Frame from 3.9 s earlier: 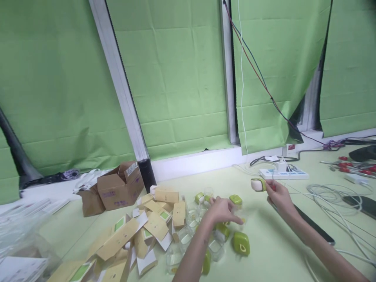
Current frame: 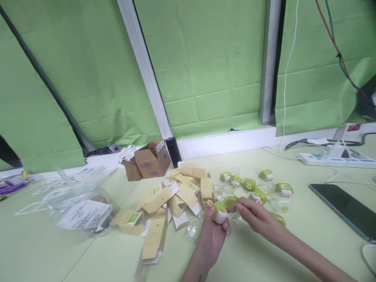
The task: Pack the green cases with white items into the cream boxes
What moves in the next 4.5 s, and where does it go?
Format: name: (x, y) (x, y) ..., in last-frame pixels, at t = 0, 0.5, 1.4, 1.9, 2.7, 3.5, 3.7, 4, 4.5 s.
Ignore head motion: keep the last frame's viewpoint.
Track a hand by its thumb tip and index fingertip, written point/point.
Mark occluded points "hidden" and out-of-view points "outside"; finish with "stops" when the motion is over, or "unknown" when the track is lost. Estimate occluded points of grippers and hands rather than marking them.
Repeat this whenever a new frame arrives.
green case with white item: (220, 211) (216, 212) (195, 223) (195, 221) (195, 218) (206, 237) (205, 244) (208, 241) (204, 222)
small red screwdriver: (238, 213) (232, 216) (216, 224) (208, 229) hidden (229, 217) (229, 225) (228, 224) (225, 215)
clear plastic cover: (194, 229) (194, 229) hidden hidden (194, 245) hidden hidden hidden (207, 250)
left hand: (214, 205)/(219, 208) (217, 208)/(220, 207) (206, 228)/(198, 217) unknown
right hand: (236, 208)/(235, 217) (233, 221)/(228, 221) (216, 230)/(198, 215) (210, 230)/(201, 233) (202, 219)/(199, 212) (212, 224)/(206, 217) (212, 233)/(207, 229) (213, 229)/(214, 233) (212, 219)/(204, 220)

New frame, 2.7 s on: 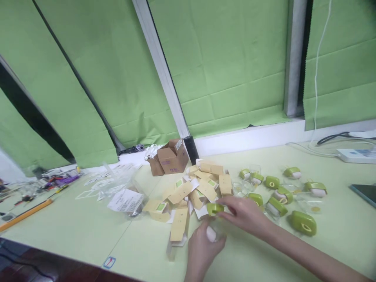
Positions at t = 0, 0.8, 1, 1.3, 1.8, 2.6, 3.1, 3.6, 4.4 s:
green case with white item: (215, 208) (226, 225) (226, 230) (228, 228) (224, 211) (223, 211) (248, 217) (244, 216) (244, 216)
small red screwdriver: hidden (250, 209) (250, 216) (249, 215) (245, 206) (244, 215) hidden hidden hidden
clear plastic cover: (215, 233) hidden hidden hidden (229, 236) (229, 236) (229, 231) (225, 227) (218, 222)
left hand: (223, 237)/(216, 221) (229, 225)/(226, 220) (222, 228)/(227, 228) (223, 221)/(230, 223) (221, 209)/(226, 207) (225, 213)/(223, 207) (229, 234)/(225, 217) (230, 221)/(220, 204) (259, 210)/(249, 203)
right hand: (222, 209)/(219, 204) (233, 214)/(227, 207) (233, 221)/(228, 218) (233, 218)/(235, 222) (232, 209)/(225, 210) (228, 219)/(221, 204) (250, 222)/(242, 211) (254, 196)/(259, 197) (262, 217)/(245, 200)

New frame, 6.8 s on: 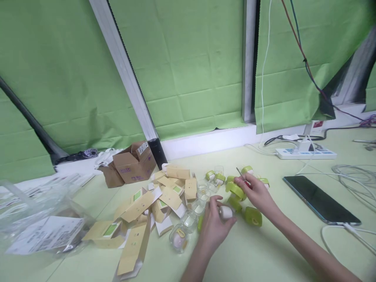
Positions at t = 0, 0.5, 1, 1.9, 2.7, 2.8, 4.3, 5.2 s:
green case with white item: (236, 190) (220, 195) (217, 203) (243, 179) (276, 222) stops
green case with white item: (253, 216) (253, 216) (253, 216) (253, 216) (255, 217) (245, 204) (217, 207) (191, 199)
small red screwdriver: (244, 178) (239, 194) (239, 200) (255, 185) hidden hidden hidden (207, 196)
left hand: (234, 221)/(222, 199) (213, 199)/(217, 192) (220, 204)/(224, 201) (214, 212)/(216, 211) (258, 227)/(255, 210) (252, 218)/(246, 201) (219, 201)/(222, 203) (193, 218)/(191, 210)
right hand: (234, 180)/(239, 190) (226, 194)/(223, 193) (225, 202)/(223, 201) (238, 191)/(236, 174) (269, 214)/(258, 198) (261, 208)/(252, 196) (244, 210)/(220, 199) (191, 204)/(193, 192)

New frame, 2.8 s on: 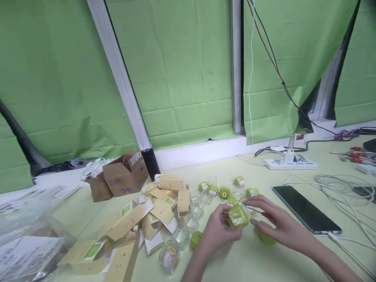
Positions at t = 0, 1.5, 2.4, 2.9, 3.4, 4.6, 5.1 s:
green case with white item: (237, 216) (209, 219) (183, 212) (197, 218) (200, 226) (212, 207) (212, 207)
green case with white item: hidden hidden hidden hidden hidden (227, 215) (195, 211)
small red screwdriver: hidden hidden (200, 208) (219, 212) (218, 218) hidden hidden
left hand: (243, 230)/(238, 213) (212, 214)/(215, 216) (186, 233)/(184, 224) (198, 215)/(197, 211) (204, 225)/(206, 223) (207, 220)/(207, 215) (194, 208)/(199, 212)
right hand: (252, 220)/(243, 207) (236, 222)/(213, 211) (184, 217)/(186, 204) (204, 216)/(200, 201) (207, 220)/(206, 224) (234, 225)/(221, 209) (215, 212)/(214, 221)

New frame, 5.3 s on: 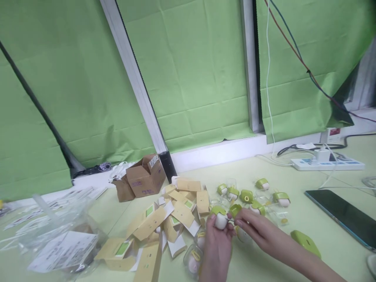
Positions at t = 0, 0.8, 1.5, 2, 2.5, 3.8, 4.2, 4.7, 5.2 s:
green case with white item: (220, 216) (222, 220) (223, 218) (220, 217) (232, 214) (234, 230) (238, 215) (257, 237) (257, 237)
green case with white item: (257, 208) (257, 208) (257, 208) (257, 208) hidden hidden hidden (254, 208) (237, 208)
small red screwdriver: (236, 222) hidden hidden hidden (248, 215) (255, 224) (256, 218) hidden hidden
right hand: (237, 222)/(237, 231) (244, 226)/(227, 216) (253, 226)/(228, 213) (254, 222)/(229, 211) (231, 212)/(229, 207) (241, 223)/(242, 232) (241, 221)/(235, 206) (263, 213)/(252, 202) (246, 210)/(235, 197)

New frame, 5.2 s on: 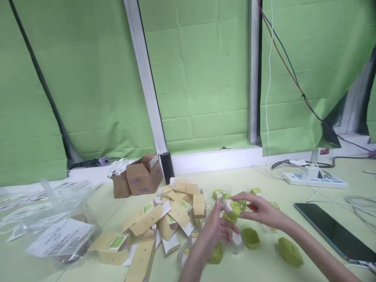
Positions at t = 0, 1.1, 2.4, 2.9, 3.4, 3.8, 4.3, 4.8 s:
green case with white item: (232, 209) (217, 215) (224, 221) (222, 215) (223, 211) (224, 210) (229, 205) (232, 213)
small red screwdriver: hidden (231, 218) hidden hidden hidden hidden hidden (248, 218)
left hand: (220, 203)/(230, 211) (220, 213)/(221, 216) (223, 213)/(227, 217) (217, 213)/(221, 226) (226, 209)/(226, 219) (230, 209)/(227, 215) (223, 205)/(226, 203) (226, 206)/(230, 208)
right hand: (240, 212)/(231, 200) (232, 223)/(229, 224) (244, 223)/(226, 213) (242, 225)/(224, 213) (246, 220)/(228, 207) (245, 218)/(228, 206) (237, 213)/(232, 196) (236, 224)/(228, 205)

